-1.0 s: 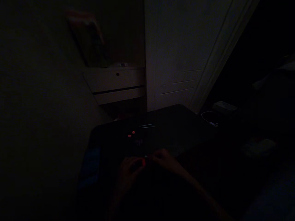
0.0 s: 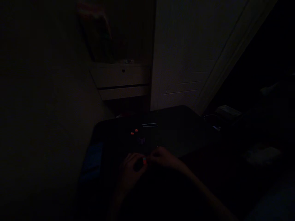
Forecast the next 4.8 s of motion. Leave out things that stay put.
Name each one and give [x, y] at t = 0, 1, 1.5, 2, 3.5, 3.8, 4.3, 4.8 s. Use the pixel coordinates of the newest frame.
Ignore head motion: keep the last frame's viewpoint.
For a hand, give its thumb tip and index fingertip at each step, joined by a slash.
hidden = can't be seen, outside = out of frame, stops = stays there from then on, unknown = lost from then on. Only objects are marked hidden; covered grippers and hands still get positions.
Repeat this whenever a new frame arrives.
small orange block: [144, 161] [144, 160] [136, 161] [136, 161] [139, 160] stops
small teal-tipped tool: [148, 158] [150, 161] [144, 159] [142, 159] [144, 163] stops
left hand: [144, 163]/[146, 159] [145, 163]/[145, 159] [140, 162]/[137, 160] [139, 162]/[137, 158] [139, 162]/[141, 159] [139, 162]/[140, 159] [138, 162]/[141, 159] [139, 161]/[142, 155]
right hand: [149, 159]/[150, 165] [148, 160]/[152, 168] [143, 158]/[144, 168] [141, 157]/[140, 166] [141, 161]/[145, 174] [143, 159]/[147, 170] stops

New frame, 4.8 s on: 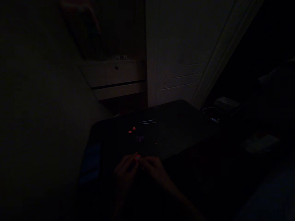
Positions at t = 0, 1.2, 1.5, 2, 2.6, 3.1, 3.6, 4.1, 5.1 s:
small orange block: [137, 157] [133, 162] [135, 166] [134, 170] [133, 165] [136, 168] [136, 166] [136, 171] [136, 173]
small teal-tipped tool: [141, 160] [140, 162] [138, 170] [138, 169] [142, 165] [143, 167] [149, 166] [144, 171] [142, 174]
left hand: [137, 159]/[139, 154] [135, 161]/[133, 158] [135, 166]/[136, 166] [135, 170]/[135, 168] [135, 168]/[134, 163] [138, 168]/[140, 166] [136, 167]/[137, 164] [139, 173]/[139, 167] [140, 174]/[141, 175]
right hand: [139, 157]/[143, 169] [140, 159]/[143, 172] [137, 166]/[139, 179] [138, 167]/[140, 179] [142, 162]/[144, 176] [143, 166]/[148, 178] [148, 164]/[154, 178] [143, 168]/[149, 182] [142, 172]/[148, 188]

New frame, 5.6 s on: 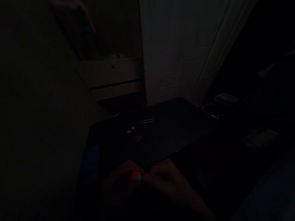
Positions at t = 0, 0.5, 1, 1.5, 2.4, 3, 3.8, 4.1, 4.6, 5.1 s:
small orange block: [136, 176] [134, 178] [135, 181] [136, 183] [135, 182] [136, 184] [136, 183] [135, 183] [133, 184] [135, 181]
small teal-tipped tool: [142, 177] [140, 177] [142, 180] [142, 179] [143, 179] [141, 182] [143, 180] [143, 182] [142, 181] [143, 191]
left hand: [140, 174]/[140, 175] [140, 178]/[139, 176] [137, 183]/[140, 179] [139, 183]/[141, 179] [138, 185]/[141, 176] [140, 183]/[143, 181] [139, 183]/[143, 180] [138, 183]/[142, 180] [136, 183]/[139, 183] [135, 178]/[137, 182]
right hand: [143, 175]/[148, 189] [141, 176]/[150, 191] [141, 178]/[148, 190] [140, 176]/[152, 191] [143, 177]/[151, 190] [141, 179]/[145, 192] [142, 177]/[152, 193] [142, 180]/[149, 193] [143, 180]/[150, 192] [144, 190]/[148, 197]

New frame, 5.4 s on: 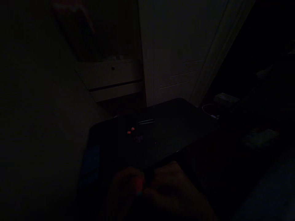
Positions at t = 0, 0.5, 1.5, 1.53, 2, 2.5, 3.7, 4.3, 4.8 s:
small orange block: [139, 184] [138, 193] [136, 202] [137, 202] [135, 186] [137, 191] [140, 164] stops
small teal-tipped tool: [142, 193] [141, 192] [140, 191] [140, 189] [148, 179] [145, 183] [146, 162] [145, 166] [145, 164]
left hand: [140, 184]/[141, 185] [140, 189]/[141, 192] [136, 184]/[141, 183] [136, 185]/[141, 183] [134, 190]/[136, 179] [141, 192]/[141, 184] [140, 162]/[141, 162] stops
right hand: [143, 194]/[152, 202] [142, 194]/[151, 205] [140, 191]/[147, 203] [141, 190]/[147, 203] [148, 177]/[152, 192] [145, 180]/[149, 194] [148, 163]/[144, 169] [145, 166]/[142, 174] [146, 165]/[142, 172]

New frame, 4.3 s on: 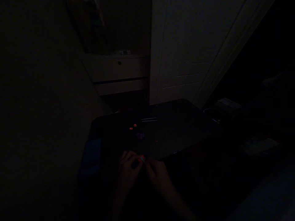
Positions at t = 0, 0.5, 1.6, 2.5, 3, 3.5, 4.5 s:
right hand: [145, 162]/[142, 170] [147, 161]/[143, 168] [144, 161]/[142, 171] [147, 161]/[145, 169] [149, 157]/[148, 167] [148, 160]/[148, 170] [148, 160]/[150, 170]

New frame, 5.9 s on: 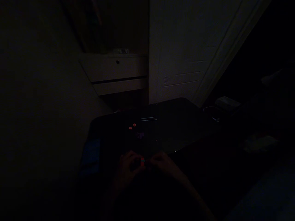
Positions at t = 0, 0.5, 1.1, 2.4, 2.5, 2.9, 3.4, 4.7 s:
small orange block: [142, 163] [142, 163] [142, 162] [143, 162] [143, 161] [143, 162] [142, 162] [142, 157]
left hand: [143, 167]/[143, 160] [143, 166]/[144, 160] [142, 164]/[144, 157] [144, 162]/[145, 161] [143, 162]/[145, 161] [144, 164]/[145, 160] [144, 162]/[145, 161] [143, 159]/[143, 156]

